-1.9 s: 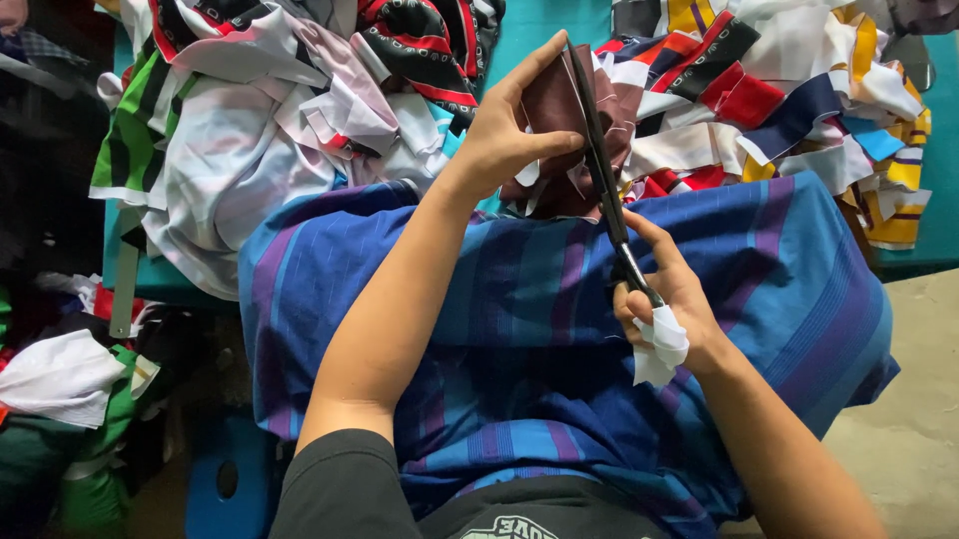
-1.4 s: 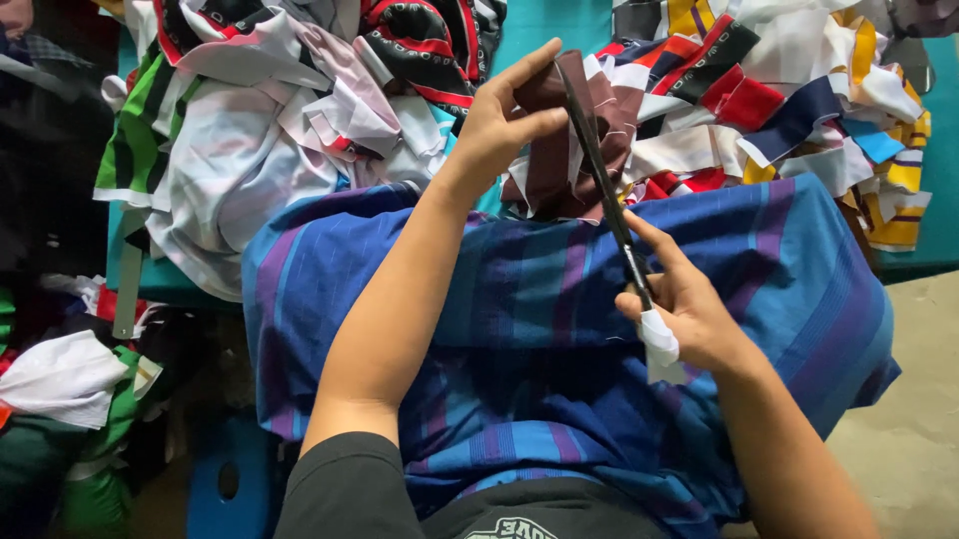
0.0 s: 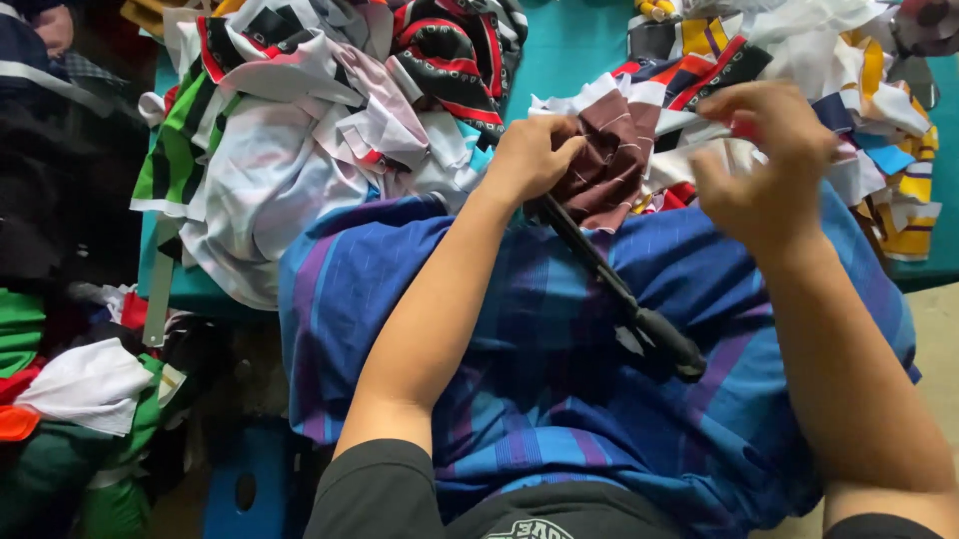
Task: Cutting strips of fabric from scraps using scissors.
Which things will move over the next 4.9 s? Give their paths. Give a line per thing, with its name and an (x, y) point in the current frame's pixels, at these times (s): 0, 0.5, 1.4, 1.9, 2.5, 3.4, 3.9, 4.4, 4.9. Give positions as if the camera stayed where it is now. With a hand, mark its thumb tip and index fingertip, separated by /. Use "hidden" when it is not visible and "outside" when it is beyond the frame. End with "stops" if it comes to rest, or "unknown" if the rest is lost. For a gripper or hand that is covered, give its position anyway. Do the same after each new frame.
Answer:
large black scissors with white-wrapped handle: (617, 292) (597, 256) (620, 168) (693, 134) stops
maroon fabric with white lines: (605, 157) (602, 153) (564, 140) (594, 139) (603, 137) (603, 123) (568, 125) stops
left hand: (580, 139)/(577, 145) (559, 177)/(543, 173) (525, 67)/(531, 68) (559, 118)/(553, 99) (578, 156)/(577, 130) (574, 117)/(575, 145) (681, 217)/(667, 193) (655, 224)/(643, 202) (611, 152)/(635, 149)
right hand: (713, 147)/(705, 113) (602, 282)/(618, 234) (623, 180)/(597, 158) (622, 212)/(596, 184) (646, 194)/(636, 151) (606, 158)/(609, 143) (640, 145)/(615, 102) (589, 190)/(592, 136) (635, 140)/(615, 144)

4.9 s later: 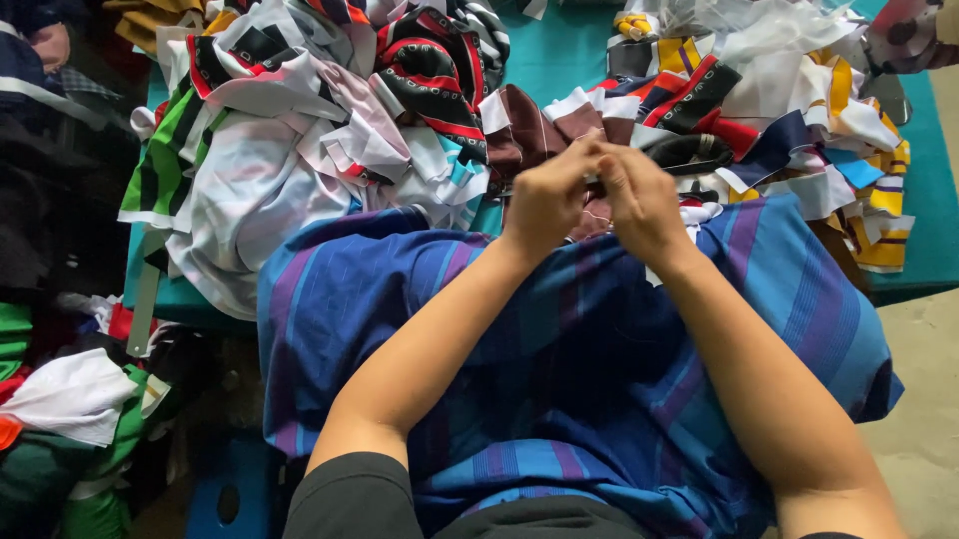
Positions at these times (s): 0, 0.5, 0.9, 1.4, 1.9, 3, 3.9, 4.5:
large black scissors with white-wrapped handle: (659, 151) (659, 151) (659, 151) (659, 151) (659, 151) (644, 164) (893, 57) (685, 143)
maroon fabric with white lines: (536, 138) (536, 138) (572, 154) (556, 155) (567, 162) (573, 178) (671, 134) (633, 149)
left hand: (585, 167)/(608, 165) (616, 203)/(589, 121) (555, 132)/(514, 141) (531, 88)/(525, 114) (550, 149)/(529, 162) (516, 179)/(510, 149) (538, 211)/(543, 209) (525, 158)/(517, 154)
right hand: (605, 157)/(588, 160) (605, 159)/(605, 146) (604, 134)/(622, 112) (589, 204)/(597, 145) (599, 199)/(611, 159) (637, 181)/(628, 157) (859, 61)/(864, 56) (684, 162)/(675, 133)

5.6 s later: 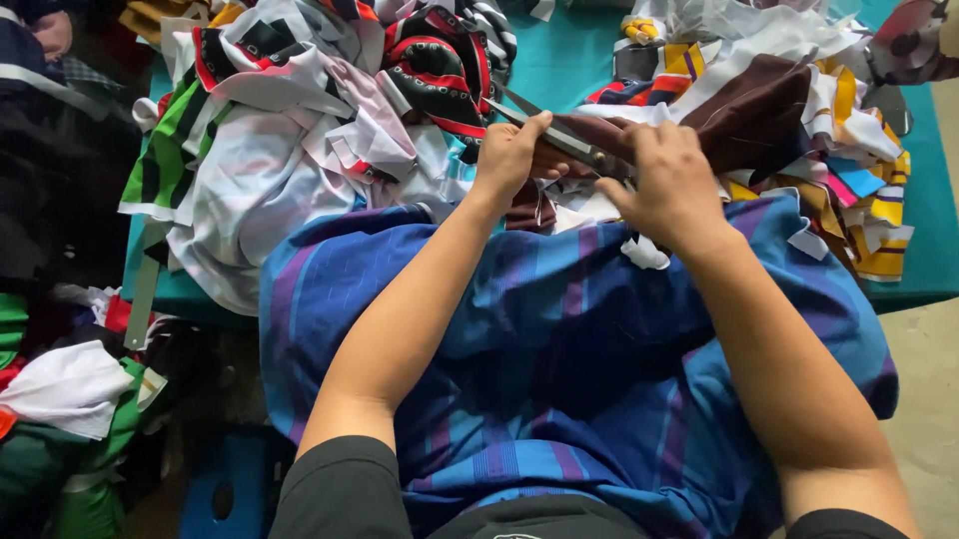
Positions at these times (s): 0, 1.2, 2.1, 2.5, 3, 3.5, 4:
large black scissors with white-wrapped handle: (602, 160) (607, 102) (728, 100) (721, 91) (631, 104) (622, 96) (641, 157)
maroon fabric with white lines: (704, 127) (695, 136) (672, 178) (666, 173) (710, 146) (708, 147) (695, 154)
left hand: (553, 113)/(559, 152) (512, 143)/(508, 144) (542, 176)/(546, 169) (567, 163)/(520, 163) (531, 145)/(531, 127) (551, 130)/(564, 118) (543, 117)/(569, 100)
right hand: (608, 188)/(626, 140) (633, 162)/(632, 114) (740, 185)/(757, 134) (718, 175)/(734, 120) (614, 173)/(636, 144) (596, 167)/(619, 136) (687, 224)/(634, 187)

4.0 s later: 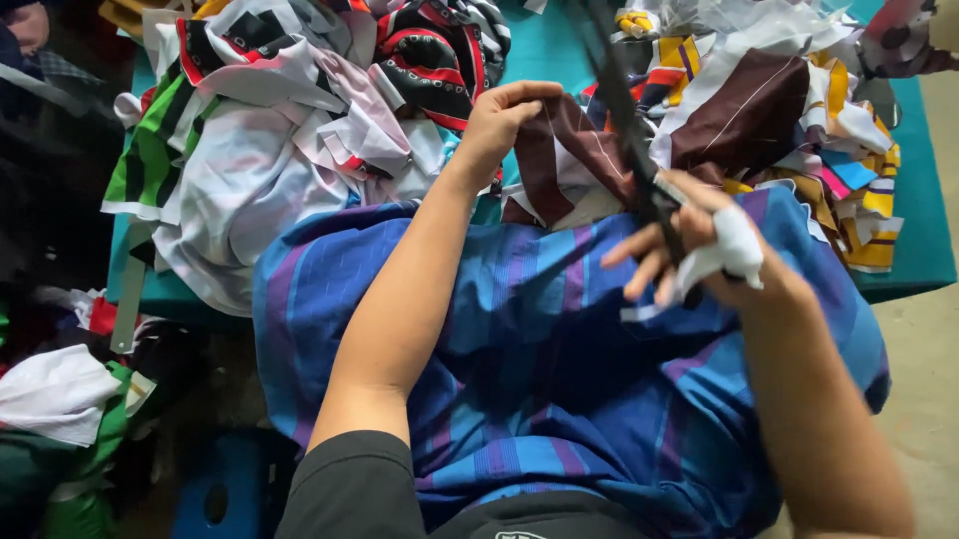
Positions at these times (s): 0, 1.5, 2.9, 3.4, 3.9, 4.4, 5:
large black scissors with white-wrapped handle: (635, 150) (595, 184) (588, 188) stops
maroon fabric with white lines: (689, 147) (685, 158) (685, 163) stops
left hand: (536, 110)/(562, 93) (569, 131)/(557, 52) (563, 123)/(556, 55) (571, 131)/(554, 48) (561, 106)/(553, 48) (566, 127)/(561, 55) (562, 106)/(541, 44)
right hand: (684, 216)/(628, 180) (630, 257)/(589, 225) (601, 270)/(589, 228) (601, 260)/(588, 226) (598, 267)/(587, 230) (594, 274)/(589, 224) (593, 273)/(587, 232)

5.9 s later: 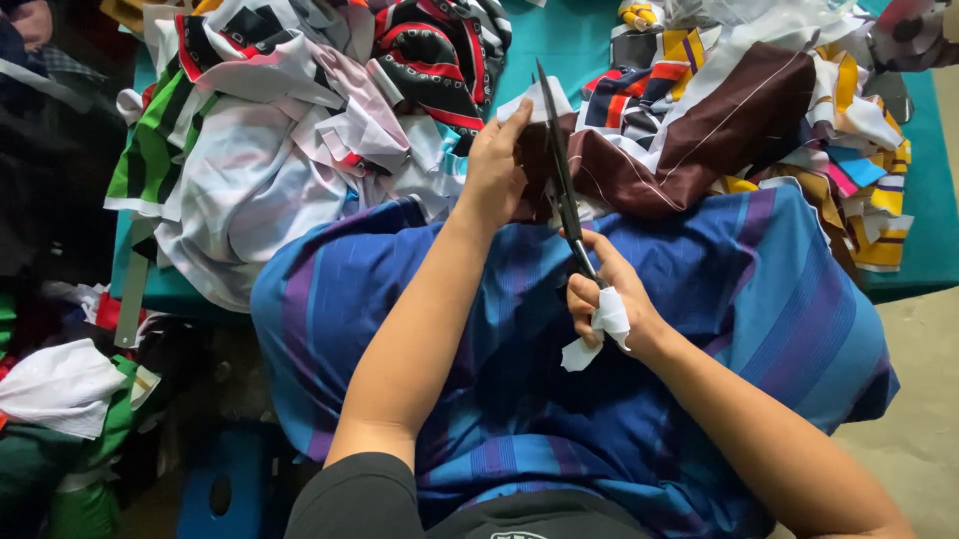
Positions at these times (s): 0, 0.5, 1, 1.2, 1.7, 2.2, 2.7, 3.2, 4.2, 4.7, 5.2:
large black scissors with white-wrapped handle: (566, 202) (579, 197) (577, 197) (583, 198) (581, 198) (584, 198) (590, 189) (672, 128) (678, 113) stops
maroon fabric with white lines: (677, 165) (685, 164) (683, 164) (684, 164) (682, 164) (682, 166) (686, 168) (650, 174) (710, 94) (733, 86) (733, 86)
maroon and white fabric strip: hidden hidden hidden hidden hidden hidden hidden (545, 153) (558, 150) (557, 190) (661, 165)
left hand: (529, 102)/(538, 110) (545, 107)/(563, 116) (543, 106)/(559, 111) (549, 109)/(567, 114) (548, 110)/(566, 118) (565, 110)/(571, 122) (568, 124)/(569, 135) (575, 150)/(542, 167) (588, 154)/(578, 164) (547, 114)/(551, 112) (490, 98)/(475, 72)
right hand: (565, 277)/(563, 231) (567, 282)/(565, 230) (564, 280)/(568, 226) (573, 276)/(570, 230) (573, 293)/(567, 230) (568, 271)/(569, 228) (576, 258)/(582, 213) (700, 184)/(685, 127) (625, 201)/(639, 159) (548, 249)/(537, 245) (728, 195)/(687, 188)

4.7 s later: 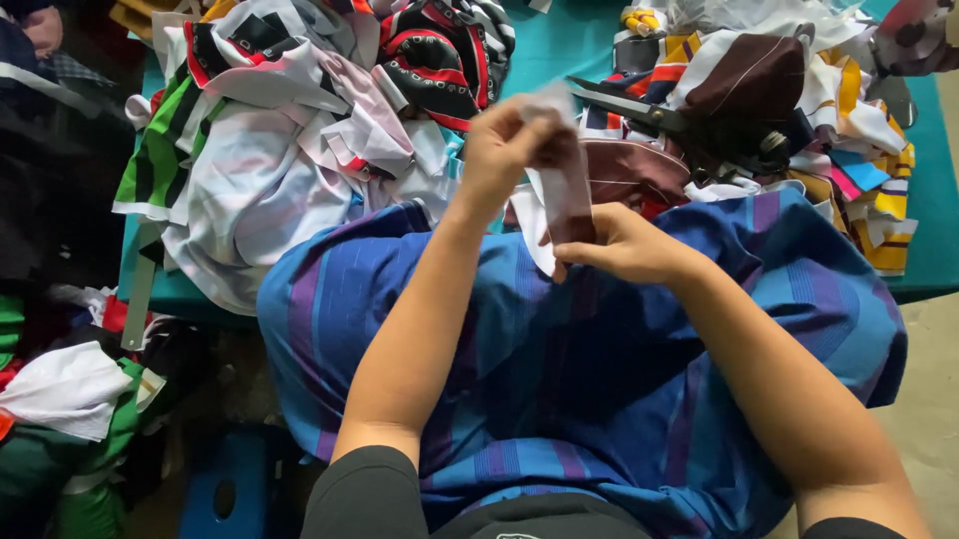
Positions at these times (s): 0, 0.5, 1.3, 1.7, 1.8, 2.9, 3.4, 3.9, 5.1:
maroon and white fabric strip: (563, 195) (667, 170) (643, 151) (644, 154) (644, 155) (560, 171) (566, 178) (599, 179) (553, 168)
left hand: (553, 119)/(557, 118) (497, 104)/(481, 78) (613, 200)/(615, 183) (609, 209)/(634, 167) (608, 205)/(635, 170) (466, 81)/(483, 85) (422, 81)/(399, 59) (633, 282)/(627, 237) (376, 81)/(392, 73)
right hand: (555, 253)/(544, 249) (735, 199)/(693, 192) (638, 170)/(651, 105) (642, 159)/(666, 113) (643, 160)/(669, 115) (602, 245)/(588, 242) (634, 202)/(626, 217) (633, 151)/(624, 170) (666, 155)/(654, 159)

